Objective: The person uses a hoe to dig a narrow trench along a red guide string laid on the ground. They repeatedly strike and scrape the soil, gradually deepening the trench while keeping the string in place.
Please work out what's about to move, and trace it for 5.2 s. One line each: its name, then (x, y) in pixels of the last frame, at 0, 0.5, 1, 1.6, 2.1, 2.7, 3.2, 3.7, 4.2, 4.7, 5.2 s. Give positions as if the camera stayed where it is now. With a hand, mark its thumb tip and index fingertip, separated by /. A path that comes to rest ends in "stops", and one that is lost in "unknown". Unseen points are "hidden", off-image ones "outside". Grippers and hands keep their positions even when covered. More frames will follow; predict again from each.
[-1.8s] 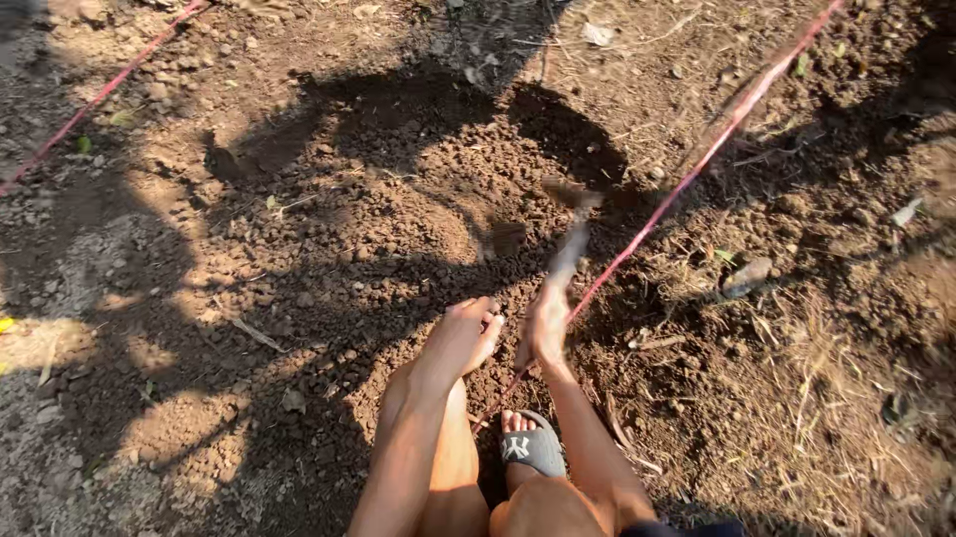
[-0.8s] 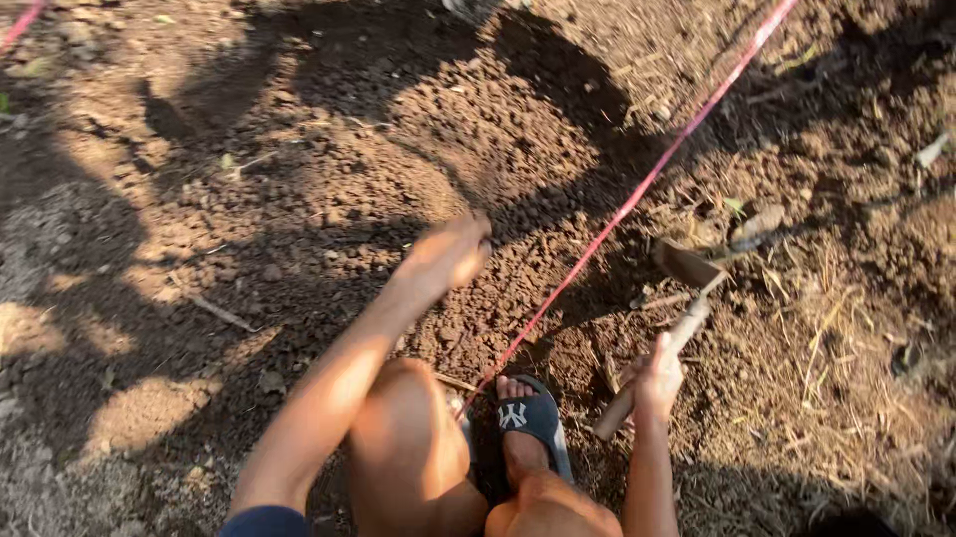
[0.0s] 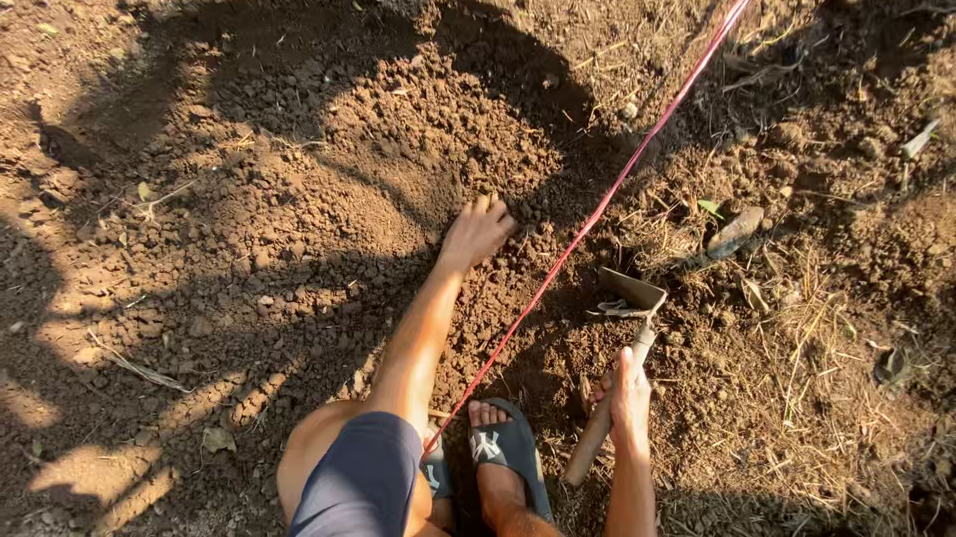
small hoe with wooden handle: (633, 355) (613, 204) (565, 163) (552, 116) (440, 164) (519, 240) (520, 250) (534, 193) (469, 174) (465, 165) (445, 127)
left hand: (499, 237)/(500, 220) (401, 171)/(363, 197) (328, 186)/(328, 195) (369, 195)/(377, 183) (326, 156)/(340, 190) (362, 168)/(355, 199) (364, 149)/(370, 198) (314, 158)/(344, 215) (341, 187)/(350, 198) (352, 207)/(352, 203) (348, 214)/(358, 246)
right hand: (628, 352)/(612, 366) (611, 218)/(575, 232) (574, 167)/(548, 164) (555, 119)/(534, 140) (453, 153)/(447, 181) (535, 234)/(511, 252) (525, 235)/(507, 254) (538, 169)/(523, 187) (471, 166)/(465, 182) (472, 131)/(462, 165) (454, 116)/(450, 138)

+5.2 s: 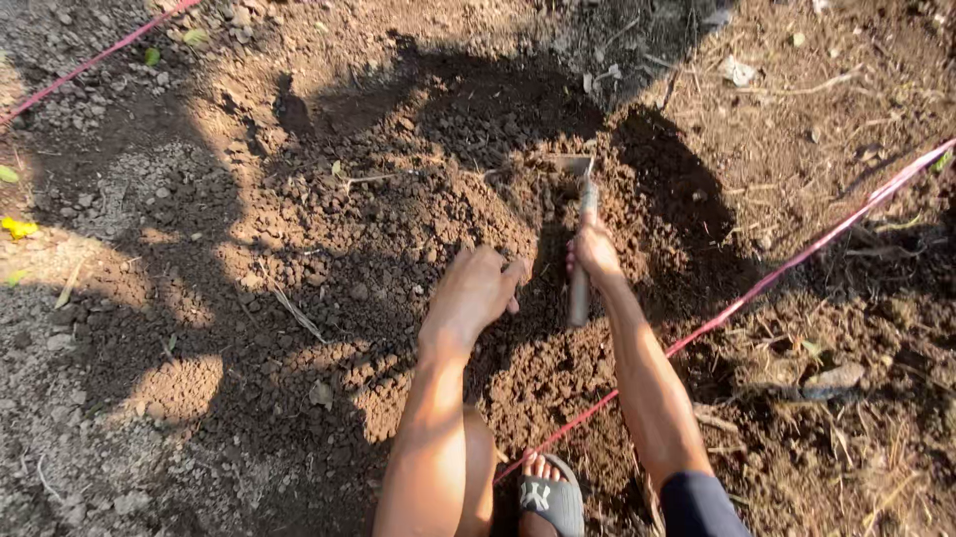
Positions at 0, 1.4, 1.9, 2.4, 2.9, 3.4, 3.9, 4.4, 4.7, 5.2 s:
small hoe with wooden handle: (586, 216) (665, 313) (731, 445) (715, 519) (717, 516) (667, 465) (661, 459) (660, 450) (651, 438) (649, 434)
left hand: (517, 267)/(508, 294) (529, 277)/(528, 284) (502, 235)/(477, 238) (564, 431)/(603, 400) (575, 355)/(563, 346) (570, 241)/(524, 271) (564, 220)/(568, 229) (525, 185)/(515, 211) (492, 147)/(488, 193) (497, 167)/(504, 191)
right hand: (599, 211)/(584, 226) (636, 337)/(624, 329) (674, 451)/(691, 440) (686, 514)/(674, 523) (678, 509)/(664, 520) (634, 462)/(623, 473) (631, 452)/(622, 467) (639, 439)/(630, 452) (636, 421)/(630, 431) (633, 418)/(628, 424)

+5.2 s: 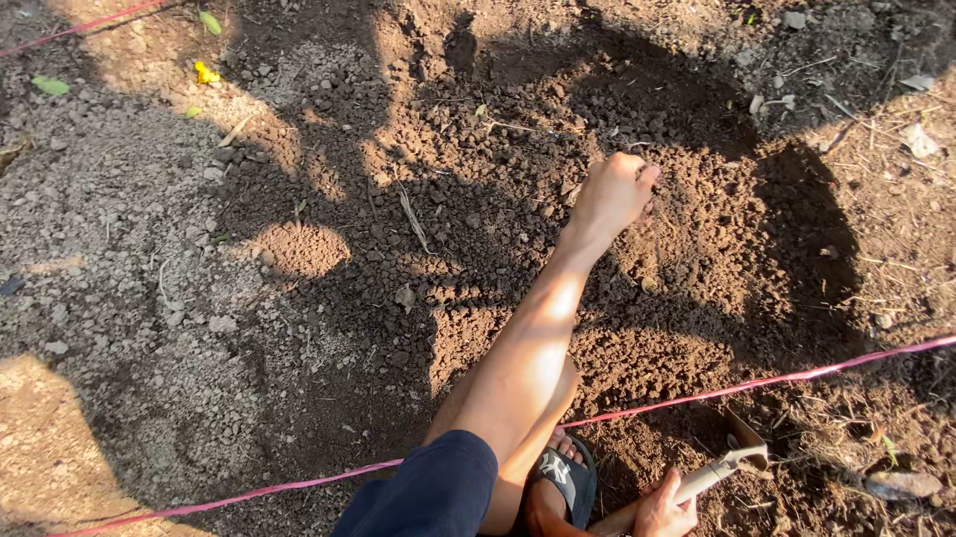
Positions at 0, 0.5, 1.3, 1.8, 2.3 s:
small hoe with wooden handle: (696, 483) (699, 489) (693, 519) (643, 508) (643, 508)
left hand: (656, 169)/(650, 195) (675, 176)/(646, 167) (662, 192)/(632, 209) unknown
right hand: (678, 463)/(668, 467) (677, 473)/(662, 482) (653, 496)/(649, 504) outside outside

